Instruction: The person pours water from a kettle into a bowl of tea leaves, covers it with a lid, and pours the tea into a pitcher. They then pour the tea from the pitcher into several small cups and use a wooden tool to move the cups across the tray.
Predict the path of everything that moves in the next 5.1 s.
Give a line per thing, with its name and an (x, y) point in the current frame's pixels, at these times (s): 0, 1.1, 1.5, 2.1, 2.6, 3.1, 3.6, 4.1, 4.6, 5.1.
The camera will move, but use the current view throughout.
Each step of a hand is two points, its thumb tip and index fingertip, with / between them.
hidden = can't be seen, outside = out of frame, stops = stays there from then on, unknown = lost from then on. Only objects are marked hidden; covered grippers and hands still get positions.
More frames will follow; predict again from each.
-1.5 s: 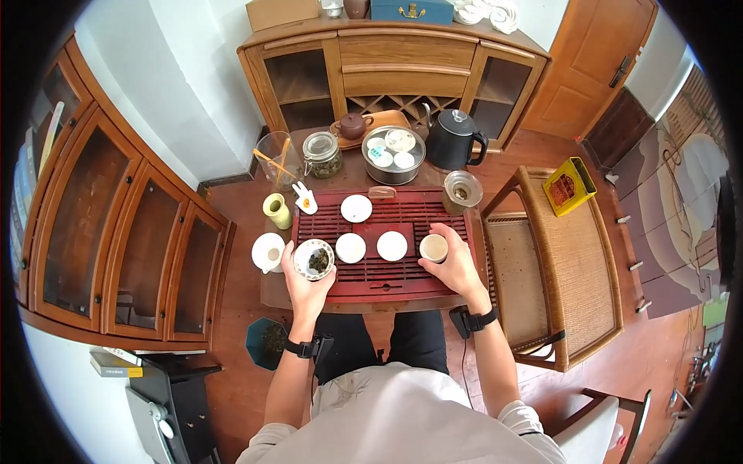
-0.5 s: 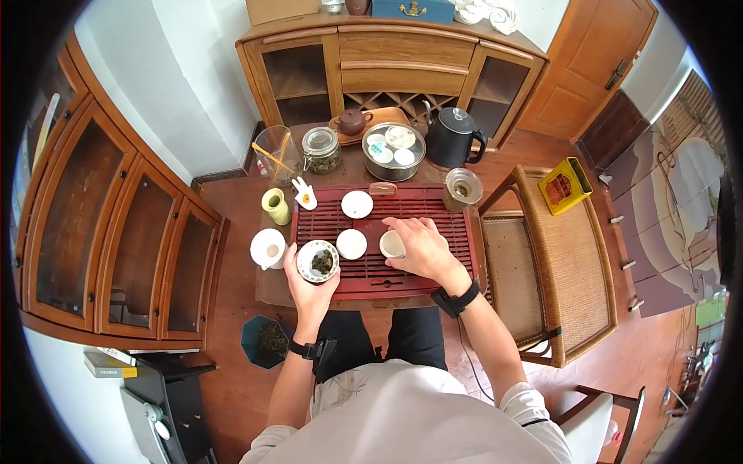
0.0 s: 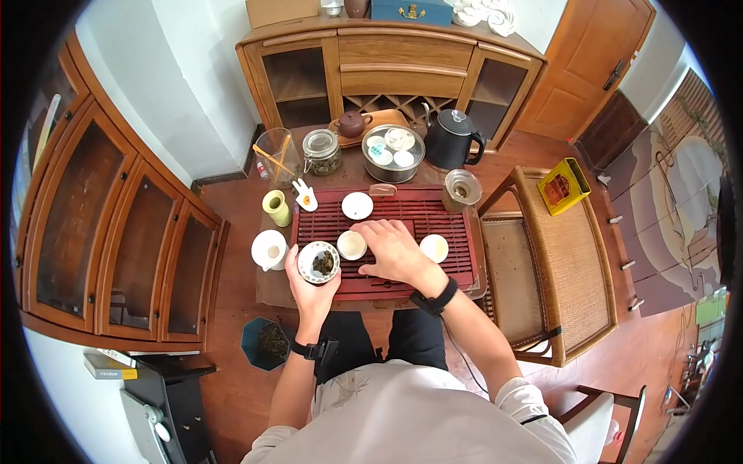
patterned gaiwan bowl with tea leaves: (318, 262) (320, 264) (319, 263) (319, 262) (317, 259) (311, 235) (327, 214) (320, 223) (325, 226) (328, 231)
black gooseneck kettle: (449, 140) (449, 140) (449, 140) (450, 138) (471, 117) (495, 116) (466, 182) (461, 208) (449, 213) (446, 216)
left hand: (339, 271)/(296, 244) (339, 272)/(299, 246) (338, 273)/(298, 245) (339, 274)/(303, 245) (338, 272)/(301, 242) (337, 254)/(296, 209) (356, 241)/(310, 181) (349, 250)/(303, 193) (351, 252)/(307, 196) (349, 256)/(308, 202)
right hand: (364, 269)/(356, 229) (471, 158)/(468, 157) (496, 127)/(493, 136) (483, 125)/(472, 144) (508, 112)/(497, 124) (550, 97)/(554, 129) (529, 115)/(537, 161) (511, 129)/(520, 171) (496, 132)/(511, 178) (491, 135)/(507, 181)

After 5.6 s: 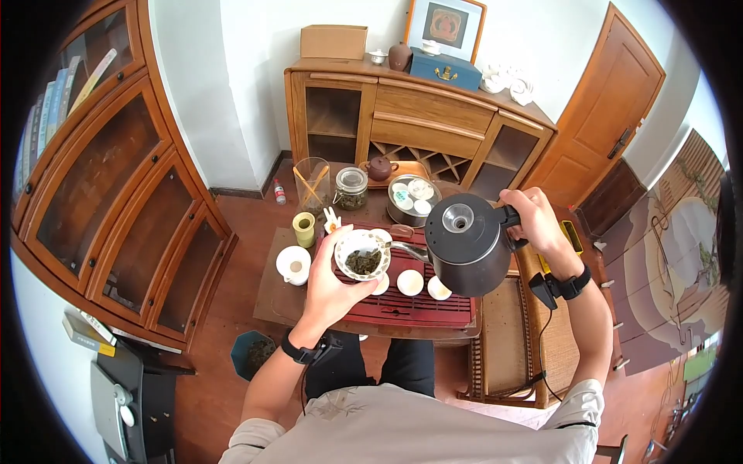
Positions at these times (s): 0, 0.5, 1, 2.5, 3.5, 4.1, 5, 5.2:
patterned gaiwan bowl with tea leaves: (361, 255) (362, 257) (363, 257) (361, 258) (360, 260) (360, 260) (356, 265) (351, 269)
black gooseneck kettle: (467, 244) (467, 242) (467, 244) (462, 247) (460, 253) (455, 255) (460, 234) (473, 212)
left hand: (376, 279)/(349, 226) (380, 282)/(350, 230) (379, 280)/(351, 230) (377, 281)/(350, 233) (375, 282)/(349, 236) (377, 282)/(350, 236) (369, 286)/(346, 240) (367, 289)/(343, 247)
right hand: (504, 190)/(511, 228) (505, 189)/(514, 226) (505, 192)/(514, 228) (499, 194)/(511, 230) (497, 200)/(496, 231) (492, 203)/(499, 235) (515, 193)/(515, 221) (527, 182)/(530, 207)

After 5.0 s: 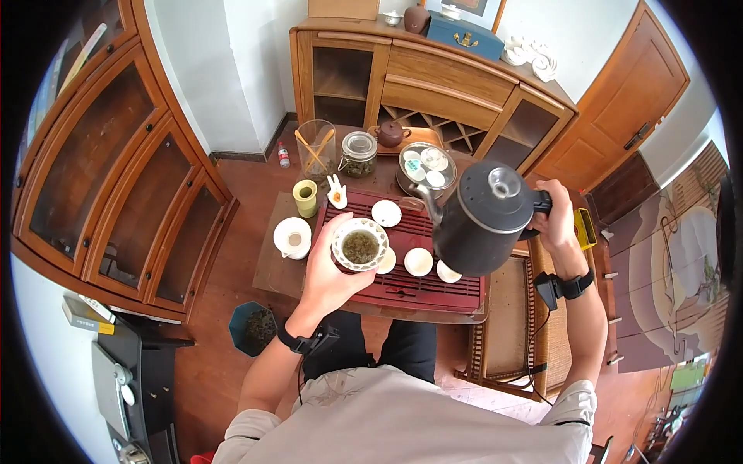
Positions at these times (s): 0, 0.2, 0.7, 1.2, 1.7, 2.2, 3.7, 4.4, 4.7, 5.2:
patterned gaiwan bowl with tea leaves: (360, 245) (355, 249) (346, 257) (340, 257) stops
black gooseneck kettle: (481, 218) (496, 193) (519, 148) (483, 158) (472, 156) stops
left hand: (374, 269)/(350, 215) (372, 272)/(347, 223) (363, 275)/(338, 233) (355, 273)/(331, 234) (355, 270)/(328, 233) (354, 267)/(324, 230) (352, 267)/(313, 230) stops
right hand: (543, 178)/(541, 209) (556, 167)/(557, 195) (563, 155)/(556, 170) (518, 162)/(508, 171) (505, 160)/(498, 169) (514, 158)/(508, 164) (442, 275)/(475, 255) (443, 277)/(469, 256) stops

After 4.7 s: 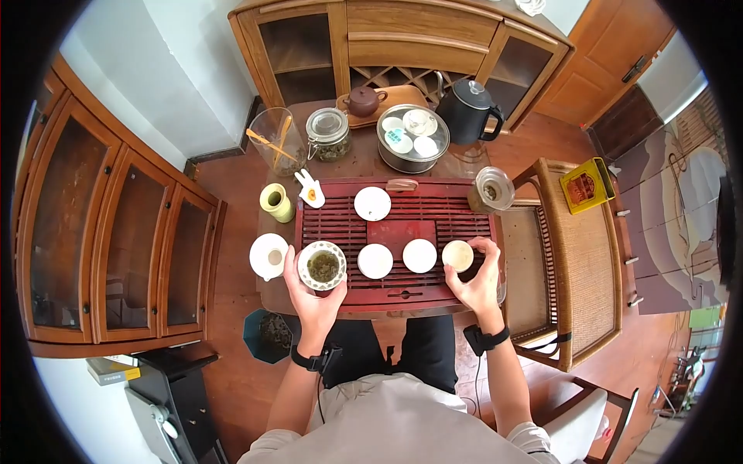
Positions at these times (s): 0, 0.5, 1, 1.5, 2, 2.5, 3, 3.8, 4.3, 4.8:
gaiwan lid with red knob and white underside: (373, 203) (373, 203) (373, 203) (373, 203) (373, 203) (372, 203) (373, 204) (337, 207) (327, 268) (328, 274)
left hand: (343, 279)/(289, 247) (345, 281)/(288, 249) (351, 280)/(290, 248) (354, 307)/(282, 277) (319, 167)/(332, 185) (353, 172)/(356, 191) (365, 176)/(372, 194) (296, 172)/(327, 191) (319, 285)/(321, 256) (331, 307)/(331, 274)

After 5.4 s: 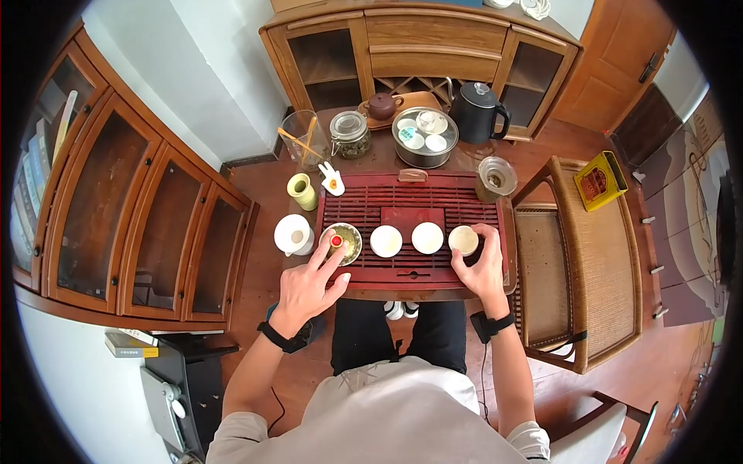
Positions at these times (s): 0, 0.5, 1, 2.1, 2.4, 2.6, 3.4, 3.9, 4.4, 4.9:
left hand: (341, 277)/(343, 247) (340, 269)/(331, 233) (352, 267)/(350, 239) (355, 258)/(338, 240) (356, 259)/(338, 241) (349, 254)/(337, 242) (342, 246)/(335, 243) stops

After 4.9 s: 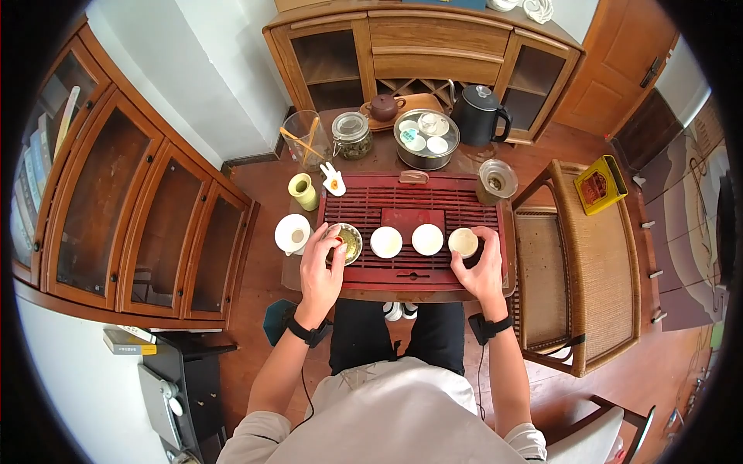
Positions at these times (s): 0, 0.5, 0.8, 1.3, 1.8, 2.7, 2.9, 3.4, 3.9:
left hand: (342, 246)/(336, 244) (341, 245)/(335, 243) (341, 246)/(336, 243) (357, 258)/(338, 240) (360, 260)/(341, 239) (361, 257)/(341, 242) (360, 253)/(341, 241) stops

